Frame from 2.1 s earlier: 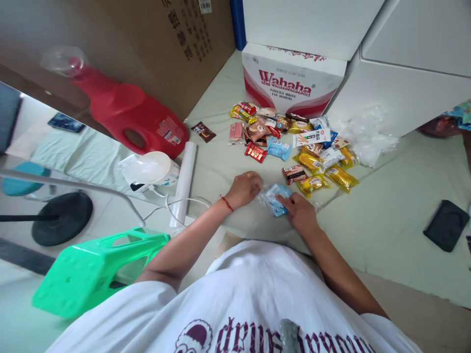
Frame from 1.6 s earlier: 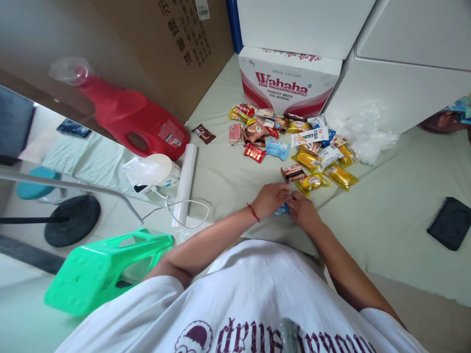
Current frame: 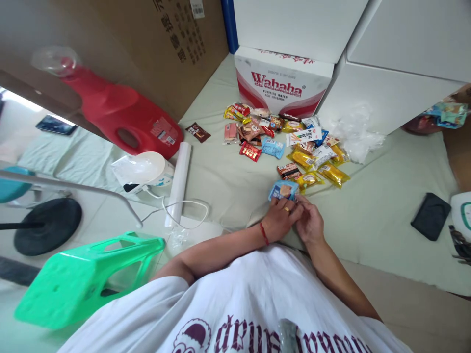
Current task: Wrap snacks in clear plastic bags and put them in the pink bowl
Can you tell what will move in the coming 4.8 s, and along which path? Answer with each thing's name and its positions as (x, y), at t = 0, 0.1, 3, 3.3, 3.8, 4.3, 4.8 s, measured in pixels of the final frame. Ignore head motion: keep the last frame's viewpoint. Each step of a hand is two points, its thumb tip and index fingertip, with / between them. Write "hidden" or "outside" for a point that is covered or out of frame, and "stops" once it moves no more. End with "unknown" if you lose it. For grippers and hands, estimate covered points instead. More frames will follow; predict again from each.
small dark brown sachet: (197, 132) (197, 132) (197, 132) (223, 124) hidden hidden hidden
clear plastic bag: hidden hidden hidden hidden hidden (351, 142) (284, 196)
long yellow snack packet: (233, 113) (233, 113) hidden (274, 129) (276, 133) stops
left hand: (293, 216)/(301, 210) (293, 224)/(300, 214) (266, 115)/(258, 113) (255, 114)/(251, 107) (260, 128)/(253, 125) (246, 178)/(246, 179) (279, 192)/(278, 191)

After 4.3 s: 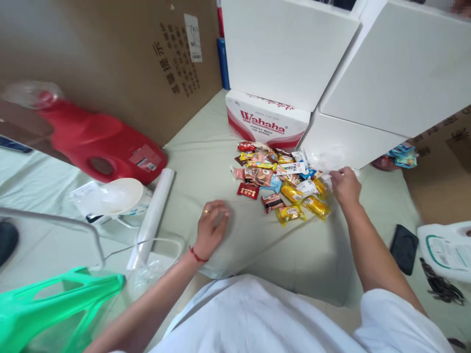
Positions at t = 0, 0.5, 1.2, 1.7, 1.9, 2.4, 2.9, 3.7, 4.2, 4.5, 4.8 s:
clear plastic bag: (329, 177) (267, 233) (259, 238) (274, 236) (273, 236) (274, 245) (278, 240) (259, 249) (245, 255) (236, 253) (242, 255)
left hand: (227, 213)/(229, 213) (260, 231)/(261, 226) (259, 236)/(256, 236) (238, 219)/(240, 231) (250, 224)/(252, 223) (253, 244)/(254, 227) (263, 238)/(257, 204) (223, 258)/(207, 255) (220, 283)/(208, 276) (210, 249)/(217, 247) (243, 233)/(238, 240)
right hand: (334, 178)/(332, 174) (279, 241)/(275, 241) (264, 237)/(266, 235) (292, 241)/(293, 237) (293, 243)/(294, 241) (310, 248)/(309, 244) (307, 244)/(309, 244) (297, 225)/(298, 225) (261, 227)/(257, 230) (262, 230)/(256, 231) (259, 237)/(251, 238)

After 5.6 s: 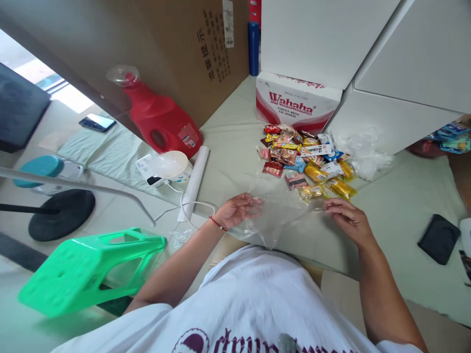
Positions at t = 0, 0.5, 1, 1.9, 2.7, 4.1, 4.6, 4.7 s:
clear plastic bag: (283, 209) (278, 207) (285, 219) (289, 222) (281, 225) stops
brown and pink snack packet: (296, 180) (296, 180) (296, 180) (294, 178) (276, 215) (276, 208) stops
red and cream snack packet: (273, 169) (273, 169) (273, 169) (273, 169) (273, 169) (275, 202) (277, 209) (278, 210)
yellow wrapped cake: (313, 192) (313, 192) (313, 192) (307, 192) (279, 185) (318, 184) stops
left hand: (252, 201)/(250, 202) (261, 206)/(255, 207) (258, 204)/(267, 200) (269, 209)/(273, 195) (267, 207)/(273, 194) (272, 205)/(274, 189) (267, 199)/(271, 186) (266, 198)/(270, 185)
right hand: (331, 213)/(324, 213) (302, 220)/(304, 194) (307, 236)/(294, 232) (298, 186)/(293, 179) (280, 197)/(278, 190) (280, 205)/(277, 195) (282, 220)/(277, 200) (283, 222)/(279, 200)

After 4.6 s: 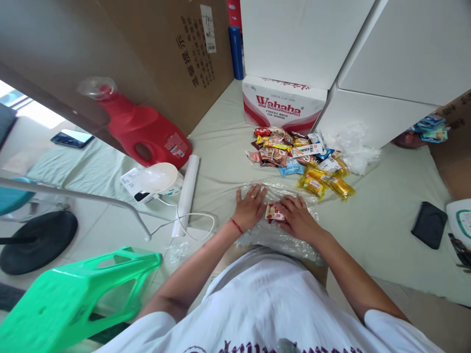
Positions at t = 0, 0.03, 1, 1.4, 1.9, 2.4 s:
clear plastic bag: (280, 226) (280, 226) (277, 208) (278, 207) (277, 208) (270, 212)
right hand: (281, 223)/(275, 203) (282, 225)/(277, 204) (308, 215)/(305, 218) (292, 189)/(291, 183) (282, 199)/(280, 201) (279, 225)/(263, 220)

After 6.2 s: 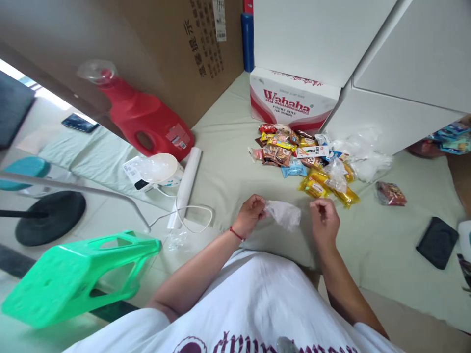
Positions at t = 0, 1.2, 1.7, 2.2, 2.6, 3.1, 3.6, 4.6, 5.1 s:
clear plastic bag: (283, 214) (287, 207) (292, 211) (295, 214) (280, 206) (282, 215) (292, 200) (273, 216) (273, 216)
left hand: (269, 200)/(264, 204) (271, 206)/(270, 209) (276, 205)/(272, 209) (273, 204)/(270, 207) (269, 201)/(263, 203) (267, 200)/(266, 220) (275, 198)/(265, 202) (258, 198)/(258, 201) (241, 205)/(236, 204)
right hand: (307, 206)/(308, 207) (288, 208)/(288, 207) (295, 208)/(297, 208) (298, 209)/(300, 209) (301, 210)/(303, 210) (306, 211)/(308, 213) (319, 219)/(320, 221) (284, 207)/(283, 210) (305, 208)/(306, 211)

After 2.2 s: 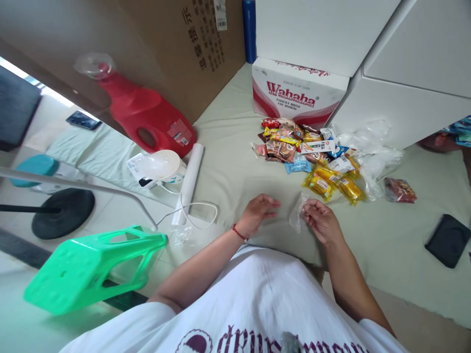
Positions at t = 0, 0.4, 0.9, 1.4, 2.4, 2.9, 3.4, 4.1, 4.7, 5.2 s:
clear plastic bag: (299, 211) (284, 203) (286, 212) (296, 197) (276, 213) (277, 213) (287, 214) (288, 207) (281, 217) (281, 217)
left hand: (277, 201)/(273, 204) (273, 198)/(266, 200) (270, 197)/(270, 217) (278, 195)/(268, 199) (261, 195)/(261, 198) (244, 202)/(239, 201) (276, 200)/(281, 196) (260, 185)/(269, 178) (268, 200)/(276, 199) (267, 198)/(271, 184)
right hand: (303, 206)/(304, 206) (305, 208)/(307, 207) (311, 209)/(312, 210) (324, 216)/(325, 219) (288, 204)/(287, 207) (309, 205)/(310, 208) (309, 202)/(309, 207) (269, 259)/(257, 243) (261, 234)/(254, 220) (294, 194)/(292, 183)

